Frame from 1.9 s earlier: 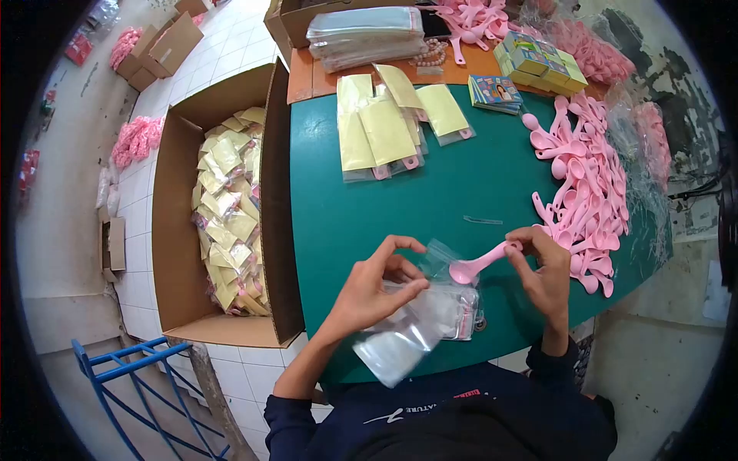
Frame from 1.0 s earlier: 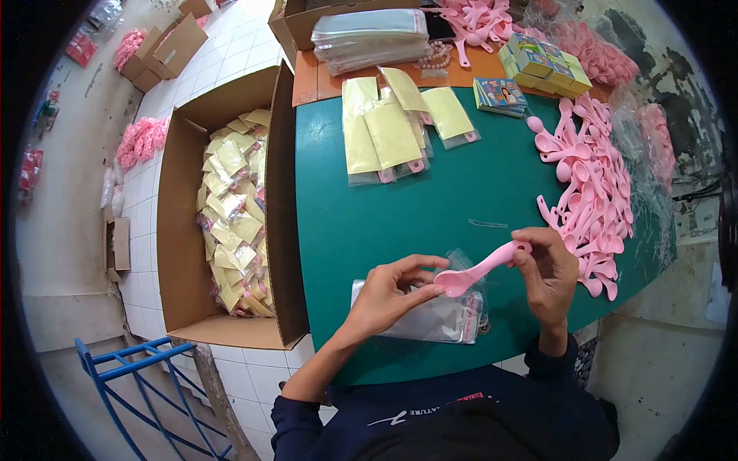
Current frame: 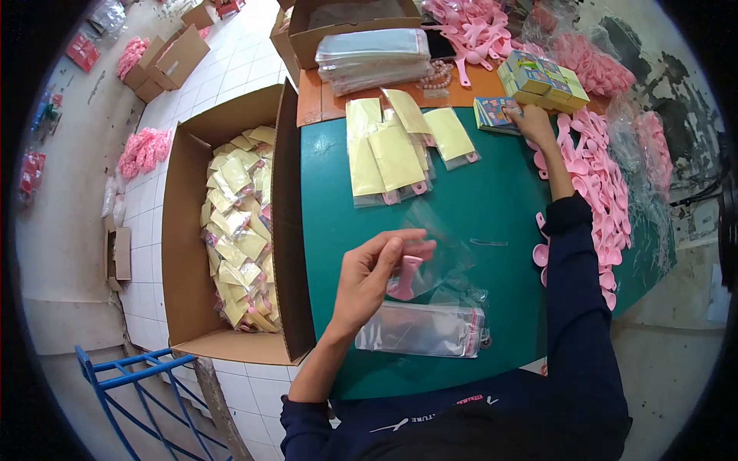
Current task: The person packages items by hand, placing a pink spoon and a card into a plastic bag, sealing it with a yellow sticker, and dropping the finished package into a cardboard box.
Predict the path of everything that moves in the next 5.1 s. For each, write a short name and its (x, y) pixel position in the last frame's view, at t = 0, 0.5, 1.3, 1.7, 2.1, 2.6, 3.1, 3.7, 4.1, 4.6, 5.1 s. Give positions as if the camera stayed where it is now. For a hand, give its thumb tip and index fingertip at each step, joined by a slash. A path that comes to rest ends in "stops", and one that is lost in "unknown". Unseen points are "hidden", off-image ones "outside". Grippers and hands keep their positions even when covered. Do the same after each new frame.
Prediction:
pink plastic spoon: (406, 278) (412, 274) (423, 277) (428, 279) (443, 285) (440, 282) (436, 291) (435, 273) (436, 261) (434, 269) (431, 276)
clear plastic bag: (423, 244) (428, 249) (439, 270) (448, 271) (453, 274) (453, 261) (449, 278) (439, 263) (426, 240) (428, 246) (420, 252)
picture card with yellow back: (497, 112) (489, 212) (461, 270) (459, 273) (457, 276) (444, 264) (434, 281) (429, 258) (427, 227) (427, 235) (420, 240)
left hand: (399, 236)/(421, 234) (417, 233)/(438, 234) (436, 265)/(431, 262) (431, 270)/(428, 266) (450, 279)/(451, 256) (418, 299)/(408, 233) (413, 300)/(401, 246) (404, 278)/(384, 234) (412, 298)/(395, 260) (414, 306)/(406, 262) (402, 294)/(406, 263)
right hand: (507, 103)/(518, 111) (518, 204)/(515, 186) (488, 265)/(495, 255) (491, 263)/(494, 252) (479, 278)/(479, 264) (469, 262)/(485, 257) (468, 279)/(479, 279) (475, 275)/(463, 262) (446, 305)/(442, 276) (429, 316)/(432, 302) (485, 344)/(481, 331)

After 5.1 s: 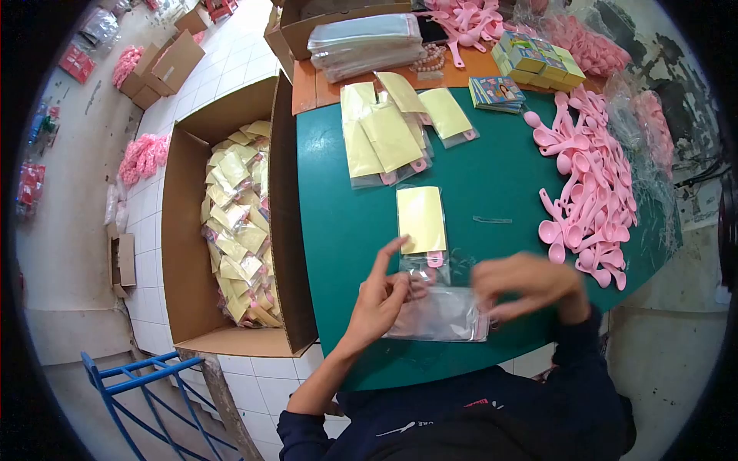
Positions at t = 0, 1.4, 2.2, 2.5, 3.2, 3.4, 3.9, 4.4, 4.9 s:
pink plastic spoon: (435, 258) (449, 261) (449, 264) (451, 265) (374, 123) stops
clear plastic bag: (422, 233) (425, 233) (424, 236) (424, 237) (362, 108) stops
picture card with yellow back: (421, 219) (424, 228) (423, 231) (422, 232) (361, 103) stops
pink plastic spoon: hidden hidden hidden hidden hidden hidden (567, 159) (533, 168) (540, 158)
clear plastic bag: hidden hidden hidden hidden (426, 309) (429, 309) (447, 302) (452, 282) (458, 243)
left hand: (405, 276)/(407, 243) (423, 278)/(418, 270) (419, 270)/(409, 260) (421, 270)/(413, 238) (444, 287)/(445, 253) (446, 290)/(453, 264) (446, 280)/(442, 264) (443, 273)/(442, 257) (442, 234)/(440, 221)
right hand: (495, 324)/(489, 309) (462, 262)/(464, 250) (460, 246)/(462, 241) (459, 250)/(451, 223) (496, 210)/(493, 196) (496, 226)/(500, 217) (613, 120)/(607, 107) (542, 170)/(543, 161) (549, 164)/(548, 151)

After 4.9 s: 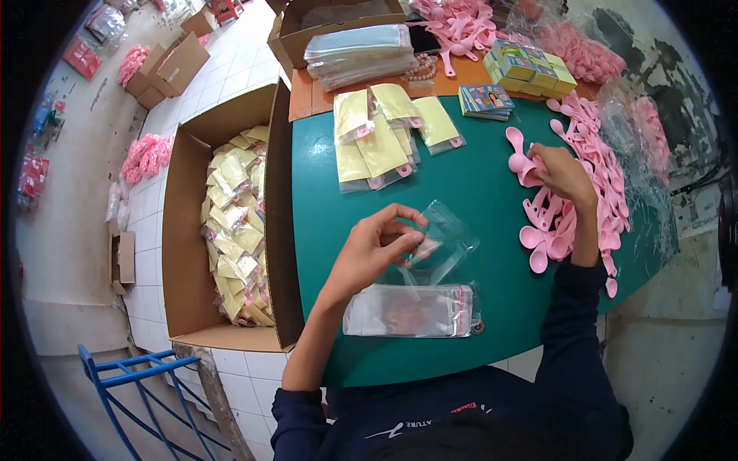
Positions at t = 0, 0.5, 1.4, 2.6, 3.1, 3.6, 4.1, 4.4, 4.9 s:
pink plastic spoon: (529, 165) (474, 186) (435, 215) (403, 266) (408, 261) (407, 263) (408, 266) (415, 275) (442, 252)
clear plastic bag: (436, 244) (428, 239) (425, 223) (426, 226) (420, 249) (421, 248) (421, 247) (437, 254) (440, 242)
picture card with yellow back: (485, 99) (485, 99) (485, 99) (478, 137) (465, 222) (463, 231) (463, 222) (444, 245) (439, 232)
left hand: (420, 235)/(420, 224) (415, 231)/(411, 215) (399, 223)/(416, 223) (391, 214)/(417, 219) (406, 223)/(421, 219) (402, 227)/(412, 234) (408, 234)/(417, 233) (422, 249)/(428, 229) (417, 263)/(399, 190)
right hand: (534, 169)/(535, 157) (484, 183)/(486, 176) (458, 197)/(455, 165) (503, 125)/(499, 118) (496, 210)/(500, 199) (497, 217)/(497, 209) (493, 211)/(498, 204) (468, 241)/(469, 225) (471, 233)/(485, 220)

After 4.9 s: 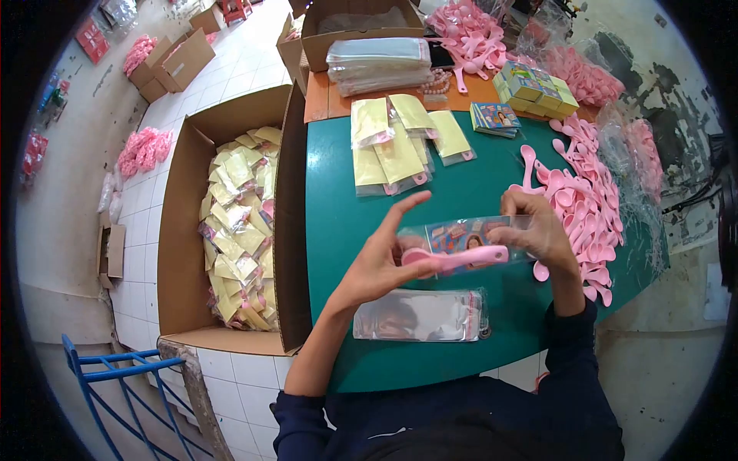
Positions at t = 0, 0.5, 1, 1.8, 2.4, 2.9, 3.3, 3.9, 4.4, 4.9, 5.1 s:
pink plastic spoon: (454, 258) (456, 257) (432, 282) (430, 288) (427, 294) (431, 296) (430, 300) (427, 297) (424, 298) stops
clear plastic bag: (464, 244) (467, 243) (413, 262) (412, 268) (410, 273) (411, 275) (411, 278) (409, 280) stops
picture card with yellow back: (459, 236) (460, 236) (411, 250) (410, 256) (408, 257) (410, 262) (410, 266) (407, 261) stops
left hand: (441, 264)/(423, 195) (429, 251)/(430, 227) (410, 309)/(388, 273) (404, 324)/(366, 284) (408, 317)/(394, 282) (410, 333)/(393, 286) (410, 327)/(391, 285) (409, 326)/(405, 293) (407, 330)/(392, 289) (405, 334)/(392, 298) (406, 338)/(396, 302)
right hand: (489, 238)/(502, 226) (484, 239)/(487, 241) (451, 340)/(436, 306) (424, 343)/(423, 326) (519, 316)/(520, 303) (429, 348)/(428, 337) (429, 354)/(426, 346) (448, 336)/(441, 324) (421, 351)/(419, 340) (438, 344)/(429, 317) (442, 346)/(443, 316)

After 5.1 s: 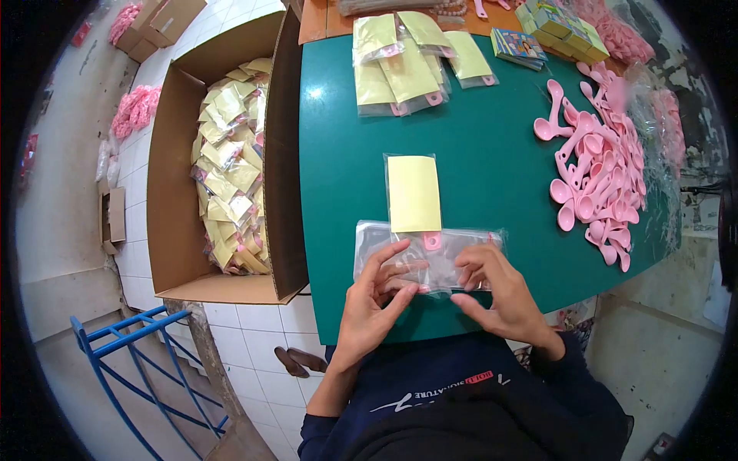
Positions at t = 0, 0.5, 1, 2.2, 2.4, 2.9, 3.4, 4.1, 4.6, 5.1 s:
pink plastic spoon: (432, 241) (437, 250) (444, 252) (441, 255) (444, 253) (454, 254) (469, 268) (458, 257) (450, 273) (454, 280)
clear plastic bag: (415, 216) (417, 226) (424, 223) (422, 222) (424, 224) (432, 235) (447, 241) (436, 237) (430, 255) (428, 254)
picture card with yellow back: (414, 194) (417, 204) (423, 206) (421, 207) (423, 207) (427, 214) (444, 226) (429, 216) (427, 224) (425, 238)
left hand: (415, 286)/(404, 242) (408, 302)/(398, 267) (441, 304)/(450, 271) (433, 309)/(453, 259) (431, 316)/(447, 269) (314, 350)/(270, 298) (463, 341)/(463, 291) (417, 280)/(426, 273) (416, 282)/(415, 273) (412, 302)/(408, 293)
right hand: (457, 298)/(460, 262) (452, 284)/(452, 255) (460, 282)/(459, 243) (457, 282)/(452, 252) (460, 282)/(455, 256) (484, 276)/(484, 253) (492, 321)/(488, 309) (499, 273)/(496, 248) (449, 290)/(454, 273) (465, 296)/(467, 285)

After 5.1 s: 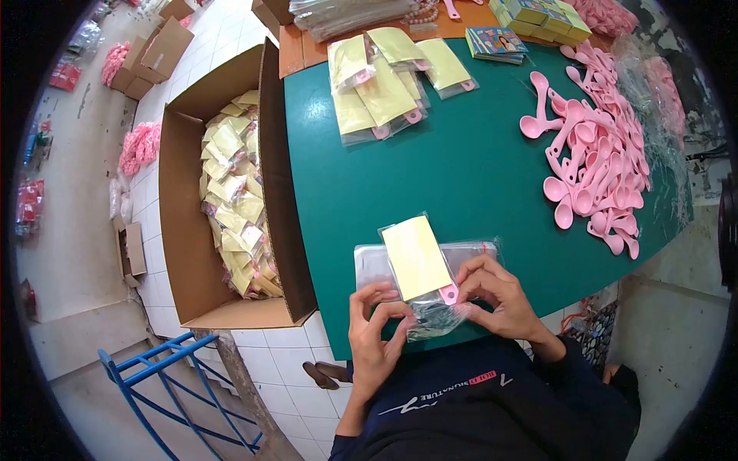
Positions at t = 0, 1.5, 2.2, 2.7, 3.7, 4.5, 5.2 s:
pink plastic spoon: (449, 294) (457, 252) (455, 89) stops
clear plastic bag: (421, 272) (407, 220) (441, 66) stops
picture card with yellow back: (416, 257) (402, 215) (440, 61) stops
pink plastic spoon: hidden hidden hidden (571, 153) (467, 229) (435, 171) (407, 196)
clear plastic bag: hidden (422, 279) (436, 270) (434, 265) (429, 263) (432, 173) (435, 166)
pink plastic spoon: hidden hidden hidden hidden (506, 241) (534, 218) (534, 218)
left hand: (412, 317)/(406, 309) (398, 322)/(380, 290) (456, 256)/(458, 235) (439, 235)/(434, 220) (440, 240)/(440, 210) (428, 157)/(446, 173) (415, 157)/(435, 155)
right hand: (459, 308)/(460, 299) (460, 251)/(448, 218) (557, 192)/(558, 175) (566, 167)/(565, 154) (479, 228)/(462, 214) (481, 152)/(483, 129) (515, 34)/(522, 27)

